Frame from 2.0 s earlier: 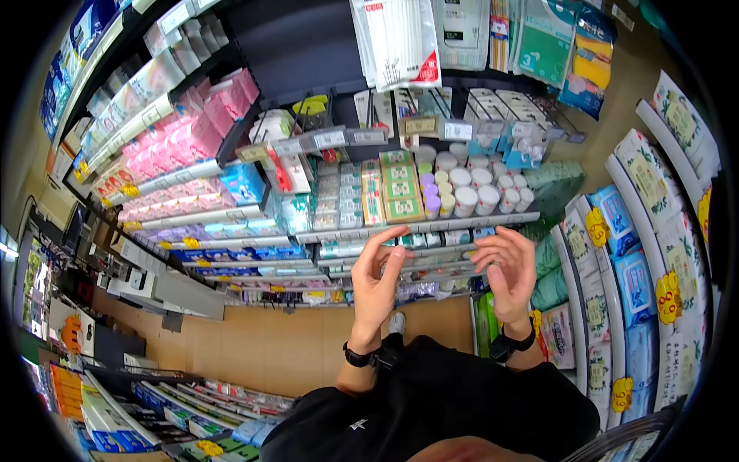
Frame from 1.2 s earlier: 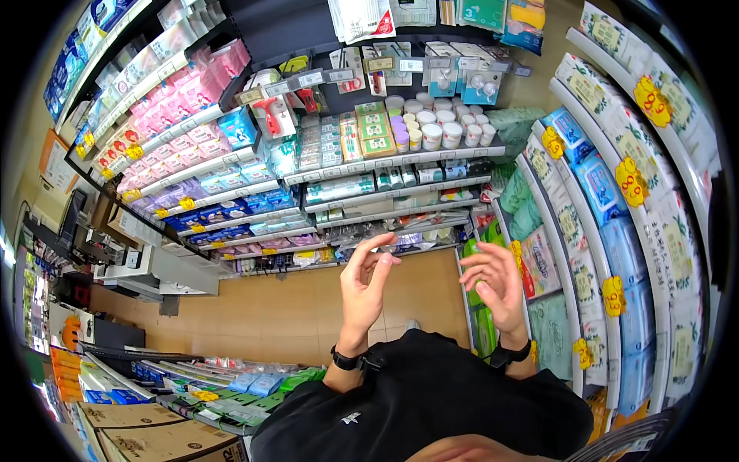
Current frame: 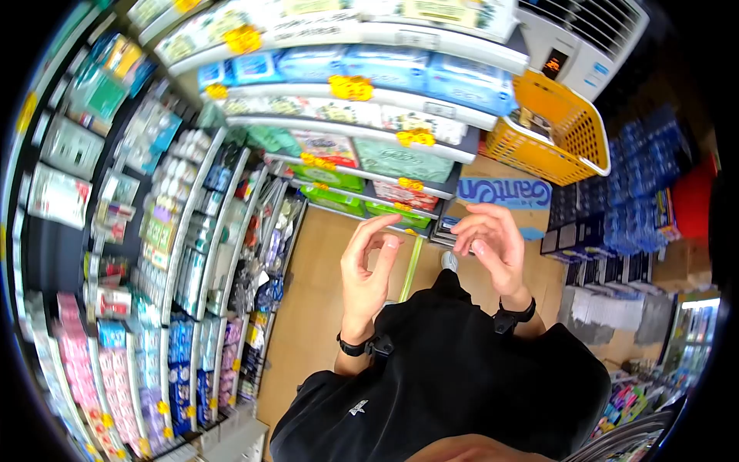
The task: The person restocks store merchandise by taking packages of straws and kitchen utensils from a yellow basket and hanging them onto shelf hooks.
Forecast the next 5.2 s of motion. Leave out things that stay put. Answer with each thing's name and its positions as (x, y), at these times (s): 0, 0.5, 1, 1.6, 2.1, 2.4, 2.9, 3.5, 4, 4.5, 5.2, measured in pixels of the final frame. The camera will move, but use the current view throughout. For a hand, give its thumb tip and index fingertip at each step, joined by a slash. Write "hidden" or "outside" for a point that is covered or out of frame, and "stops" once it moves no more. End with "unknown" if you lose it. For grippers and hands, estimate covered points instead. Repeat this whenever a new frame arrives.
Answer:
white pack of bent straws: hidden (528, 145) (528, 145) (533, 150) (538, 144) (562, 124) (607, 113) (537, 141) (343, 239) (218, 321) (131, 255)
steel ladle in clear plastic bag: hidden (582, 109) (559, 122) (551, 121) (551, 121) hidden hidden hidden hidden hidden hidden
left hand: (394, 239)/(394, 218) (563, 145)/(561, 134) (570, 120)/(562, 112) (534, 143)/(523, 133) (540, 137)/(533, 128) (560, 120)/(554, 111) (604, 118)/(597, 109) (543, 166)/(531, 145) (360, 298)/(344, 286) (247, 363)/(239, 356) (157, 294)/(143, 290)
right hand: (475, 242)/(471, 205) (595, 182)/(593, 163) (608, 176)/(608, 160) (609, 172)/(608, 159) (609, 173)/(608, 161) (607, 172)/(605, 160) (613, 164)/(618, 154) (551, 196)/(548, 169) (399, 280)/(385, 250) (302, 348)/(277, 306) (184, 265)/(164, 235)

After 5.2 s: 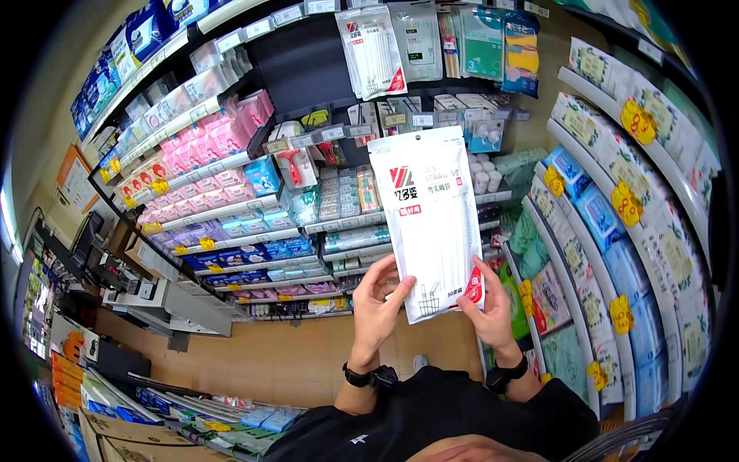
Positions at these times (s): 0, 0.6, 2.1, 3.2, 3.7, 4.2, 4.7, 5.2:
white pack of bent straws: (430, 222) (408, 130) (382, 63) (373, 53) stops
left hand: (413, 281)/(399, 254) (395, 165)/(382, 148) (362, 81)/(355, 70) (361, 157)/(357, 146) (390, 221)/(387, 208) (400, 275)/(397, 256) (454, 377)/(460, 353) (572, 458)/(586, 440)
right hand: (460, 299)/(474, 257) (440, 183)/(443, 152) (395, 93)/(402, 73) (410, 144)/(408, 122) (446, 214)/(439, 189) unknown

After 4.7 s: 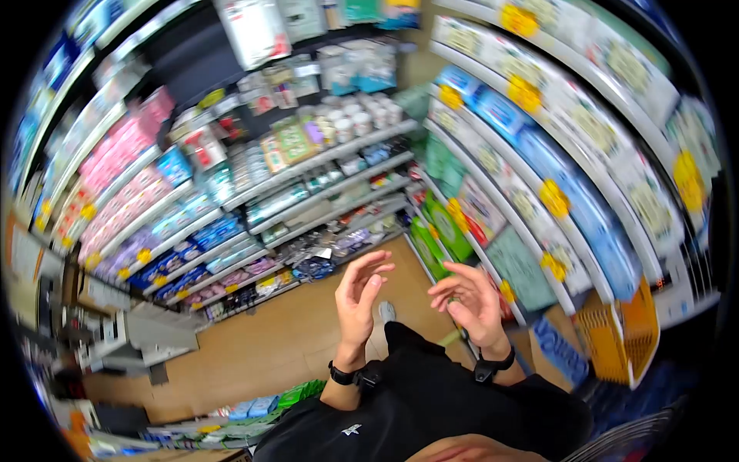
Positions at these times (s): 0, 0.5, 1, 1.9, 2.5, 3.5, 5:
steel ladle in clear plastic bag: hidden (618, 316) (618, 316) (621, 324) (615, 321) (649, 327) (618, 327)
left hand: (380, 276)/(379, 253) (557, 340)/(564, 319) (642, 347)/(643, 340) (623, 328)/(627, 321) (612, 325)/(622, 319) (649, 323)/(651, 322) (642, 322)/(645, 282)
right hand: (449, 306)/(446, 263) (576, 383)/(594, 355) (636, 388)/(645, 373) (646, 389)/(650, 381) (646, 389)/(651, 380) (650, 389)/(646, 375) (584, 389)/(583, 384)

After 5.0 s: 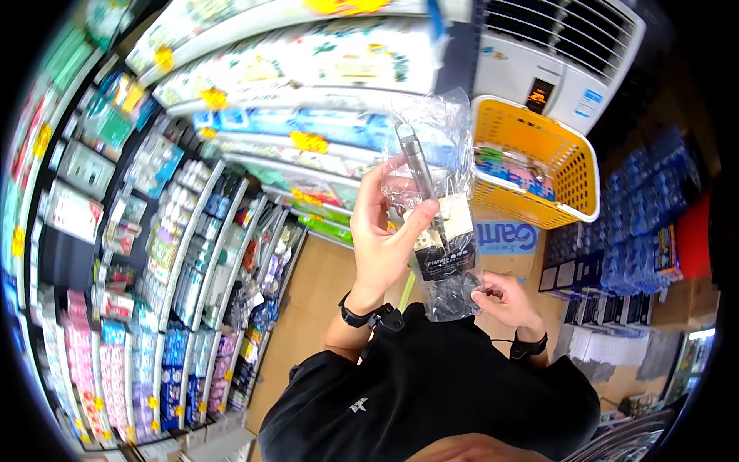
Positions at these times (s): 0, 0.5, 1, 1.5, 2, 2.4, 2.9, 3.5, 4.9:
steel ladle in clear plastic bag: (436, 219) (212, 332) (147, 352) (99, 310) (80, 291) (69, 286) (64, 280) (66, 273) (69, 254)
left hand: (435, 204)/(396, 156) (211, 328)/(198, 320) (150, 353)/(140, 349) (96, 310)/(90, 309) (73, 291)/(71, 291) (60, 286)/(60, 285) (57, 280)/(55, 279) (57, 274)/(56, 273) (74, 308)/(76, 302)
right hand: (474, 298)/(470, 293) (304, 349)/(302, 344) (212, 352)/(213, 351) (144, 307)/(144, 306) (110, 289)/(110, 290) (93, 287)/(93, 287) (88, 284)/(87, 283) (84, 278)/(83, 278) (89, 262)/(88, 257)

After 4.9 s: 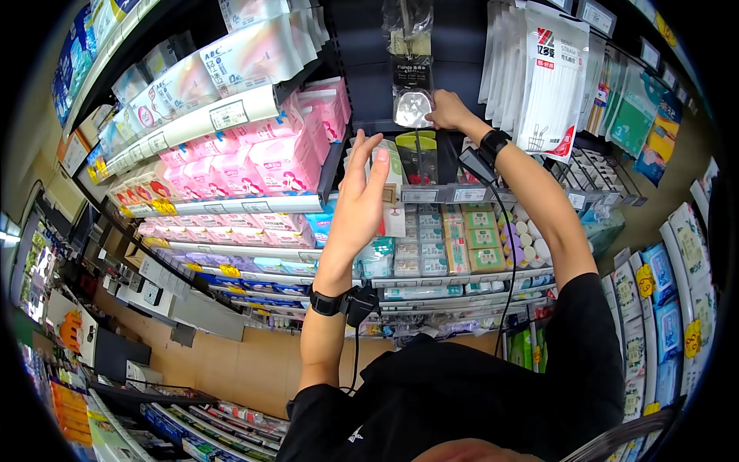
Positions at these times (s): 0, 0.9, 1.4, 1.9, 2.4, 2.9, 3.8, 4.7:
left hand: (383, 154)/(379, 138) (381, 189)/(385, 168) (430, 292)/(443, 268) (472, 389)/(480, 369) (500, 460)/(513, 447) outside unknown
right hand: (427, 117)/(433, 112) (425, 119)/(439, 114) (536, 276)/(529, 229) (565, 375)/(575, 345) (564, 461)/(582, 442) unknown

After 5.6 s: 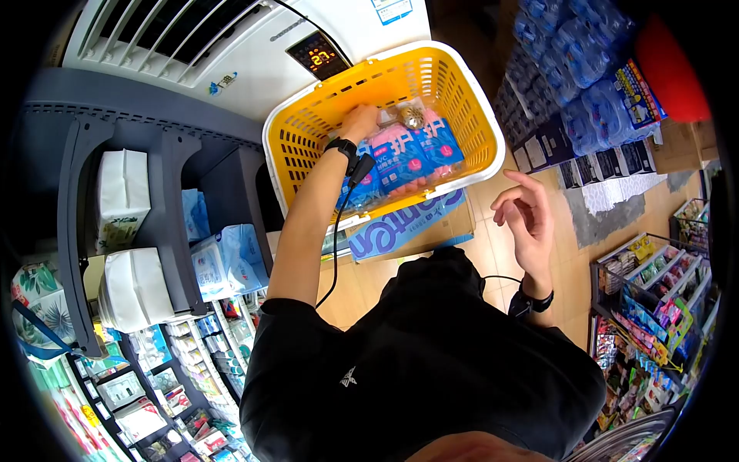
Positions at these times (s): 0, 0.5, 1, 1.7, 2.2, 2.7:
green-handled slotted ladle: (382, 125) (380, 123) (350, 175) (295, 340) (256, 437) outside
left hand: (375, 128)/(376, 122) (383, 121)/(381, 116) (375, 167)/(375, 156) (233, 437)/(197, 387) (252, 438)/(240, 432) outside
right hand: (507, 203)/(506, 174) (476, 205)/(465, 183) (415, 180)/(387, 155) (340, 324)/(328, 317) (286, 415)/(287, 412) (281, 456)/(283, 454)

